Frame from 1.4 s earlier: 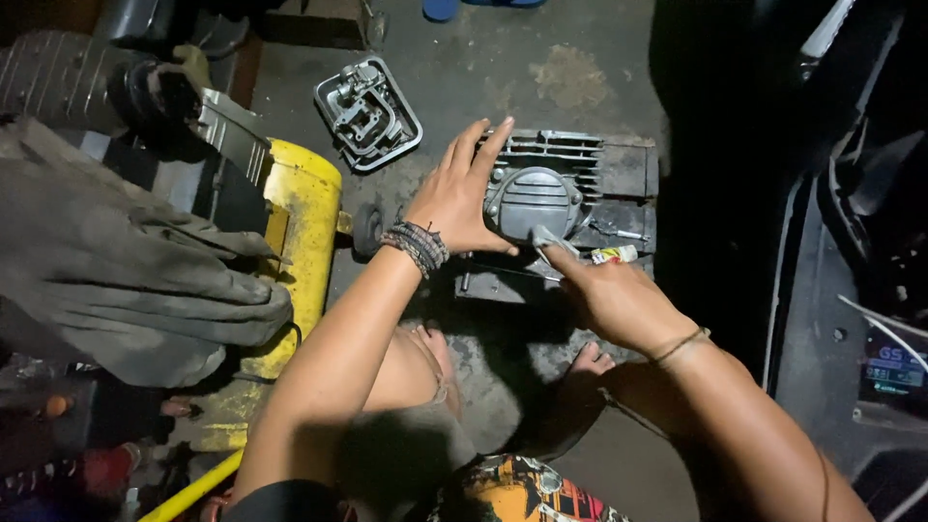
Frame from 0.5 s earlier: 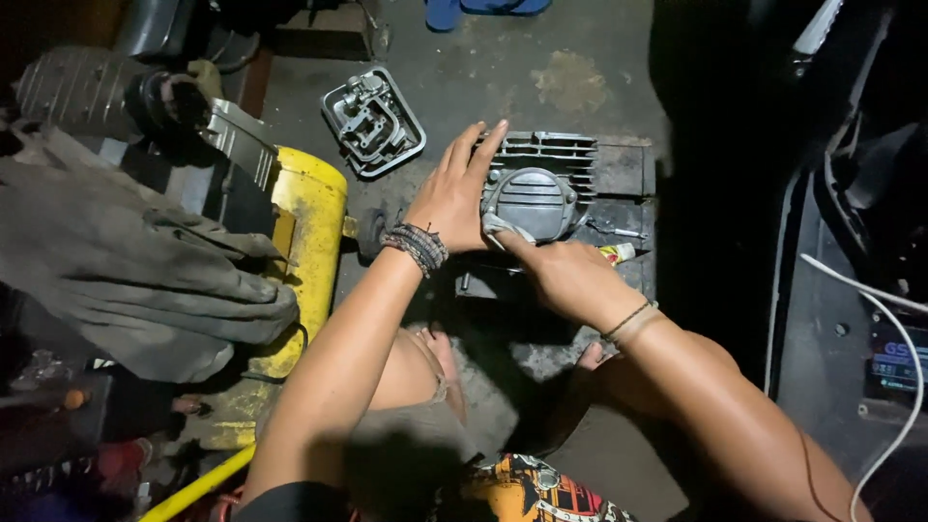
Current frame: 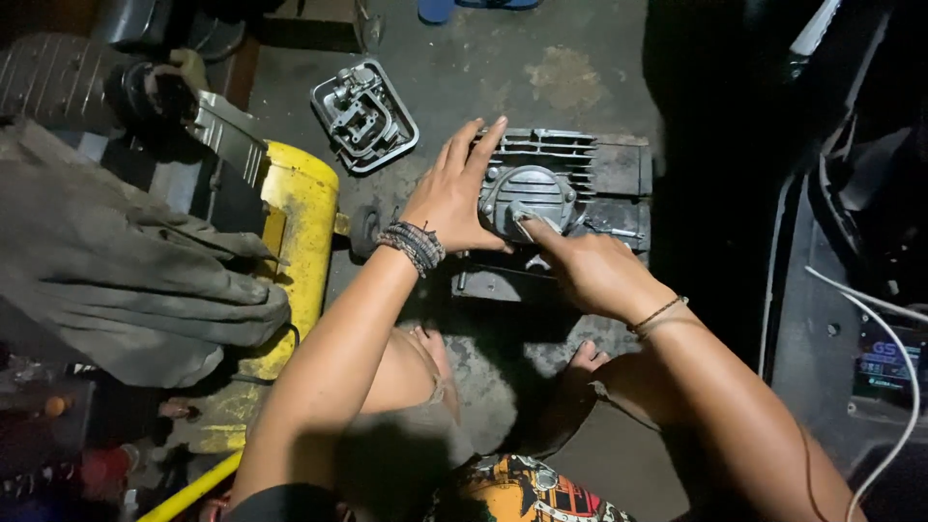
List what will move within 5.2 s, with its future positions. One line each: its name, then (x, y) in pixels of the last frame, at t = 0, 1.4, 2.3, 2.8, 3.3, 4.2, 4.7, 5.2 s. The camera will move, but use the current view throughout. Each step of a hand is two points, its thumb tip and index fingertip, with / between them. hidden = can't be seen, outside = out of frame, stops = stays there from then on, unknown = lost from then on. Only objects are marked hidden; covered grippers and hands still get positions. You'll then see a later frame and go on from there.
small grey polishing cloth: (526, 220) (568, 227) (515, 219) (499, 222) (498, 217) (532, 230) stops
right hand: (555, 263)/(532, 231) (589, 286)/(569, 242) (542, 261)/(515, 231) (536, 263)/(504, 229) (530, 261)/(503, 226) (561, 276)/(535, 245) stops

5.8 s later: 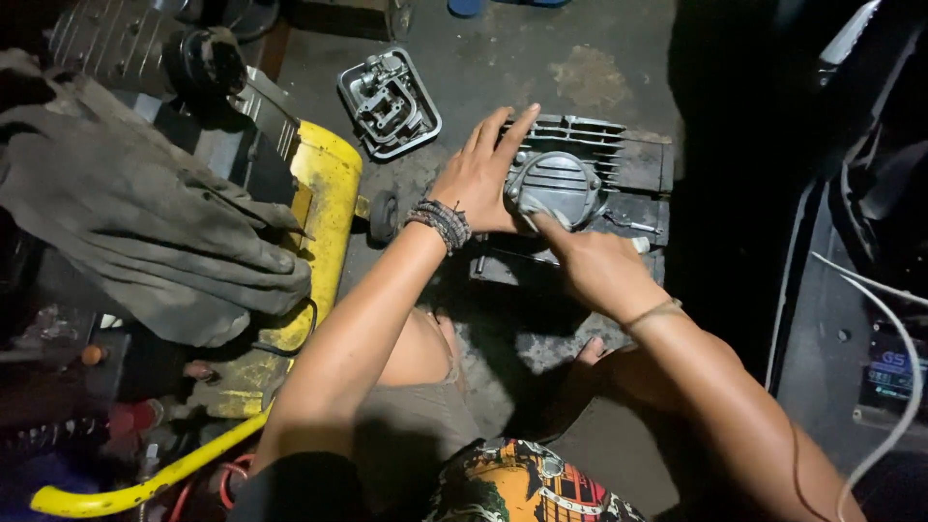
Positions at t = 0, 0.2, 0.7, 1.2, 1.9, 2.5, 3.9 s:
small grey polishing cloth: (534, 209) (542, 215) (538, 205) (544, 195) (565, 198) (543, 208) (544, 208)
right hand: (565, 249)/(540, 219) (576, 259)/(549, 223) (571, 248)/(543, 214) (571, 239)/(550, 206) (591, 240)/(569, 202) (570, 248)/(546, 218) (558, 260)/(548, 224)

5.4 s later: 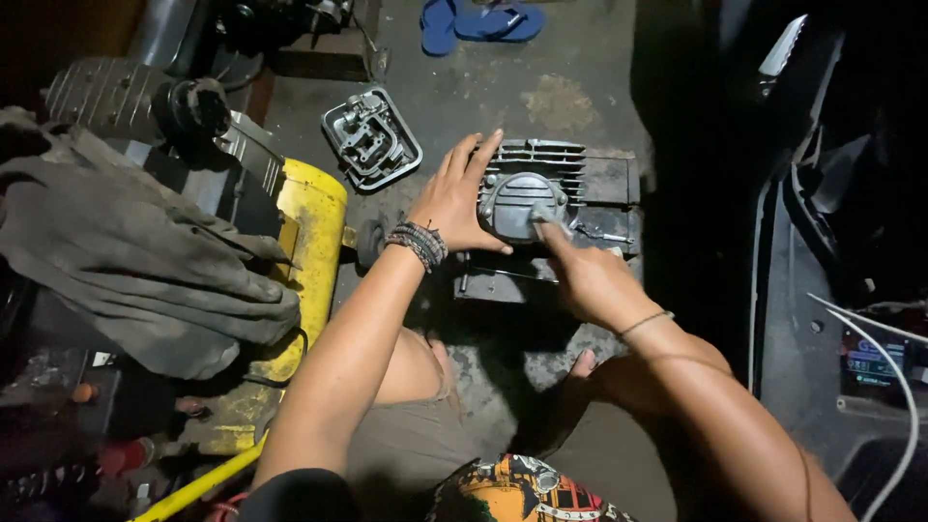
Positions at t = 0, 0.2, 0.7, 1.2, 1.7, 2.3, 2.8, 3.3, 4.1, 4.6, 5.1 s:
small grey polishing cloth: (544, 219) (496, 218) (524, 224) (552, 224) (541, 231) (534, 235) (510, 220) (501, 209) (516, 230) (509, 217) (518, 215)
right hand: (557, 268)/(545, 237) (521, 262)/(502, 230) (540, 267)/(527, 236) (566, 273)/(553, 240) (564, 273)/(546, 244) (555, 275)/(539, 244) (535, 269)/(515, 233) (519, 255)/(504, 223) (546, 269)/(524, 237) (530, 262)/(512, 231) (544, 256)/(522, 223)

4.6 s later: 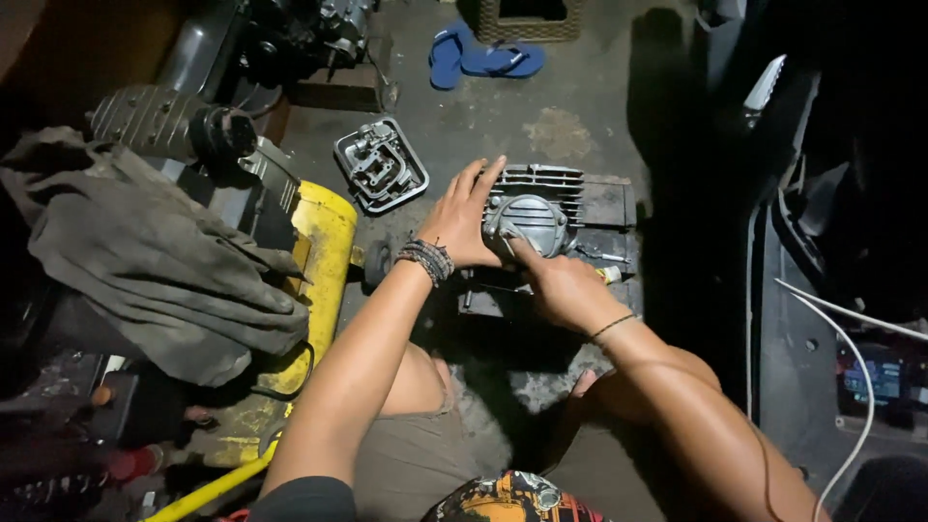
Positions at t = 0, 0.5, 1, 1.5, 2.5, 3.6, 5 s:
small grey polishing cloth: (512, 236) (520, 235) (539, 245) (551, 249) (498, 241) (517, 238) (509, 240)
right hand: (532, 280)/(514, 250) (545, 275)/(524, 242) (559, 288)/(541, 255) (573, 291)/(554, 262) (524, 279)/(500, 249) (536, 282)/(519, 250) (537, 281)/(515, 253)

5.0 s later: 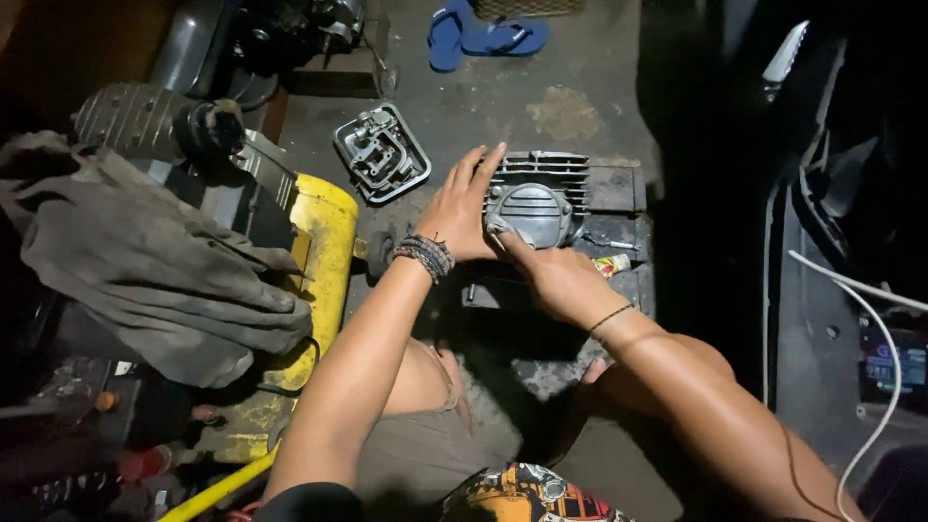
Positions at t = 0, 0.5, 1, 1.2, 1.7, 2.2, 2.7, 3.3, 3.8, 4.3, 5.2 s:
small grey polishing cloth: (500, 229) (508, 228) (524, 231) (500, 229) (493, 221) (516, 235) (525, 246) (523, 251) (521, 242) (514, 230) (498, 235)
right hand: (530, 271)/(507, 242) (527, 271)/(506, 240) (543, 277)/(526, 248) (525, 272)/(505, 242) (514, 266)/(498, 233) (539, 277)/(519, 247) (548, 288)/(528, 258) (555, 295)/(529, 262) (545, 286)/(526, 255) (538, 276)/(519, 243) (531, 272)/(505, 244)

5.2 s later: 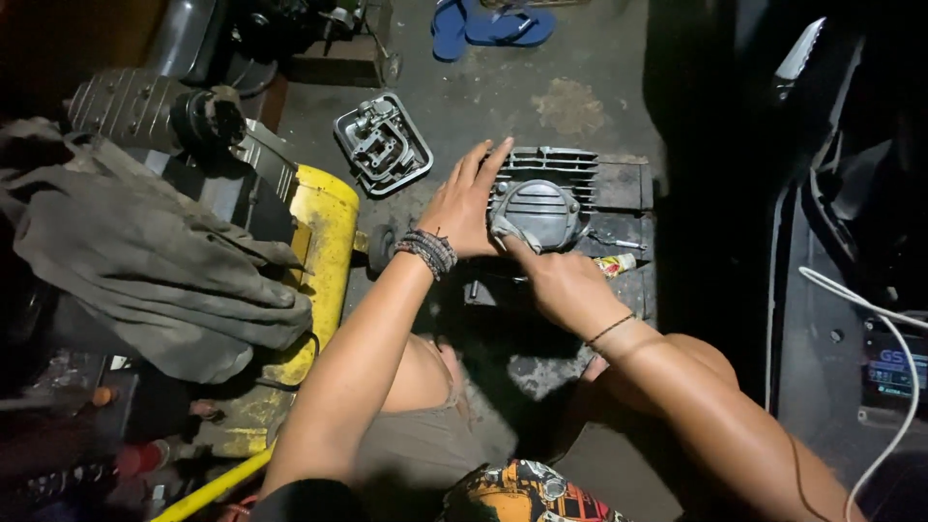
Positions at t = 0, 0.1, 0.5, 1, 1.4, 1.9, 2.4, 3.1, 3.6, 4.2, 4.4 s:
small grey polishing cloth: (506, 232) (516, 235) (521, 231) (561, 239) (505, 228) (505, 223) (543, 228) (543, 222) (568, 232) (558, 231) (545, 229)
right hand: (538, 271)/(512, 241) (550, 274)/(523, 243) (549, 273)/(526, 243) (577, 291)/(564, 257) (535, 274)/(512, 241) (530, 273)/(509, 239) (558, 281)/(546, 247) (563, 272)/(545, 238) (580, 284)/(568, 249) (579, 286)/(563, 248) (563, 279)/(548, 247)

